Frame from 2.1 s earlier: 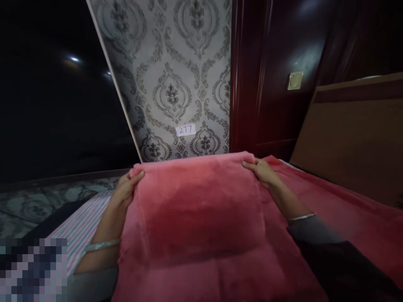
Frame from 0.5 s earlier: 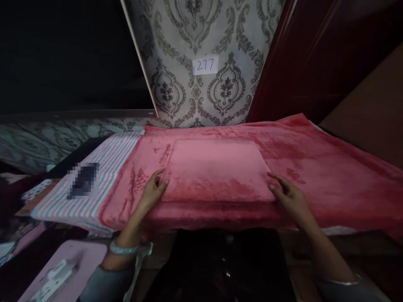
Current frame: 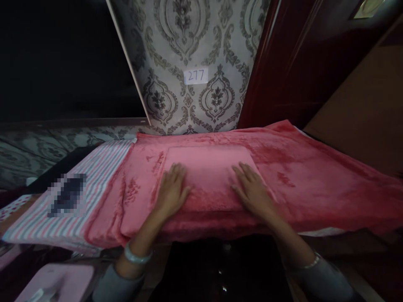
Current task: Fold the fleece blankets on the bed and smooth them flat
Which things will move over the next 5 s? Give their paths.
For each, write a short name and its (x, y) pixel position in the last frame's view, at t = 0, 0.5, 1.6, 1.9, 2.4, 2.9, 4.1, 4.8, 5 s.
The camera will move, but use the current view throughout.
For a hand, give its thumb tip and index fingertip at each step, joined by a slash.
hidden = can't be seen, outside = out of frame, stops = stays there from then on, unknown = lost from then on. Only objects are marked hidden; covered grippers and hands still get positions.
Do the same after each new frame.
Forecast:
left hand: (186, 185)/(182, 169) (196, 185)/(193, 170) (185, 151)/(183, 149) (179, 150)/(179, 149) (205, 191)/(206, 172) (200, 201)/(204, 185) (169, 211)/(180, 189) (189, 200)/(208, 188) (189, 200)/(208, 189)
right hand: (235, 183)/(234, 169) (222, 184)/(221, 171) (218, 152)/(218, 150) (219, 152)/(218, 150) (220, 175)/(219, 164) (232, 191)/(228, 178) (258, 209)/(249, 190) (258, 197)/(243, 180) (262, 202)/(244, 182)

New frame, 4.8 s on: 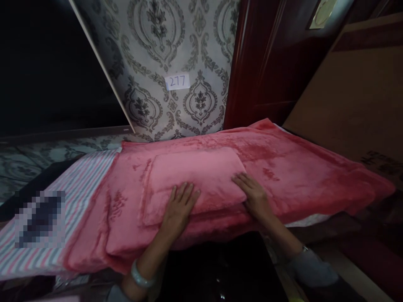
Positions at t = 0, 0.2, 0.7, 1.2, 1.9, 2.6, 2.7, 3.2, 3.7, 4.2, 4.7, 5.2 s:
left hand: (180, 208)/(198, 193) (180, 208)/(198, 194) (147, 220)/(165, 197) (190, 195)/(190, 175) (182, 159)/(177, 154) (169, 159)/(163, 154) (176, 166)/(170, 157) (204, 199)/(203, 182) (203, 200)/(203, 182) (181, 205)/(180, 189) (161, 218)/(170, 198) (148, 220)/(163, 201)
right hand: (247, 195)/(231, 180) (251, 200)/(233, 182) (254, 205)/(238, 184) (227, 180)/(222, 167) (205, 158)/(205, 153) (214, 162)/(213, 154) (214, 167)/(214, 158) (209, 192)/(205, 178) (208, 192)/(205, 179) (225, 195)/(222, 182) (242, 207)/(238, 187) (253, 206)/(239, 190)

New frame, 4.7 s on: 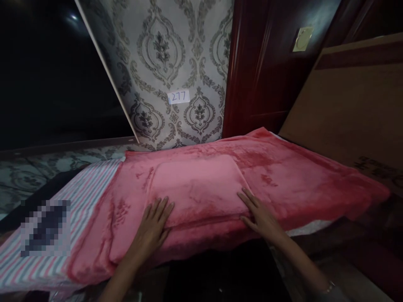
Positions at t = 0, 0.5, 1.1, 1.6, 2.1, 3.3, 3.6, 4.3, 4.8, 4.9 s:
left hand: (165, 225)/(173, 204) (152, 226)/(166, 207) (180, 177)/(176, 165) (179, 171)/(175, 165) (179, 171)/(175, 164) (177, 164)/(173, 159) (185, 169)/(181, 163) (186, 172)/(182, 165) (203, 204)/(202, 187) (199, 205)/(198, 188)
right hand: (243, 213)/(239, 193) (254, 211)/(240, 196) (215, 166)/(216, 156) (216, 165)/(217, 160) (194, 168)/(195, 160) (197, 170)/(196, 163) (201, 167)/(200, 161) (213, 170)/(214, 161) (209, 200)/(206, 185) (214, 200)/(211, 186)

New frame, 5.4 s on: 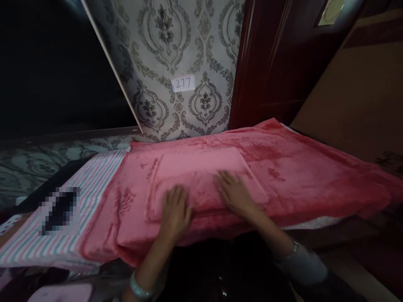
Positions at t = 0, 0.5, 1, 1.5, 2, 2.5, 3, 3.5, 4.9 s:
left hand: (189, 206)/(187, 191) (205, 218)/(207, 200) (193, 174)/(191, 162) (193, 174)/(191, 164) (195, 171)/(196, 164) (180, 157)/(178, 152) (201, 187)/(201, 174) (179, 185)/(175, 173) (159, 214)/(169, 195)
right hand: (221, 189)/(215, 177) (218, 181)/(215, 170) (198, 167)/(195, 158) (218, 159)/(218, 152) (195, 188)/(195, 174) (197, 187)/(196, 174) (207, 187)/(202, 175) (208, 189)/(203, 177) (254, 204)/(243, 185)

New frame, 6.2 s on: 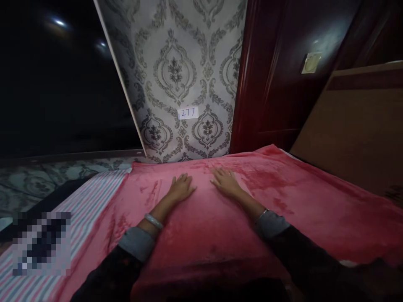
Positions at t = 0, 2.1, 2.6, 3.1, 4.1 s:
left hand: (194, 187)/(191, 179) (150, 228)/(152, 218) (160, 221)/(155, 214) (151, 226)/(152, 219) (188, 182)/(182, 178)
right hand: (213, 181)/(212, 172) (261, 216)/(256, 209) (255, 217)/(255, 207) (265, 223)/(262, 212) (196, 215)/(192, 199)

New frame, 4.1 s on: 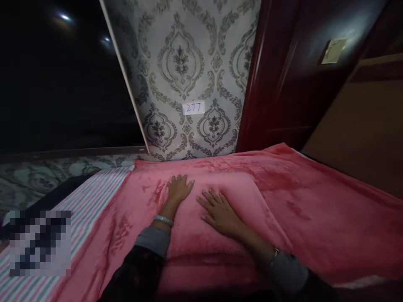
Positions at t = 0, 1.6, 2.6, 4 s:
left hand: (192, 181)/(186, 177) (164, 212)/(159, 198) (214, 256)/(214, 226) (211, 244)/(215, 220)
right hand: (201, 218)/(197, 200) (269, 210)/(265, 193) (245, 251)/(239, 227) (206, 269)/(199, 249)

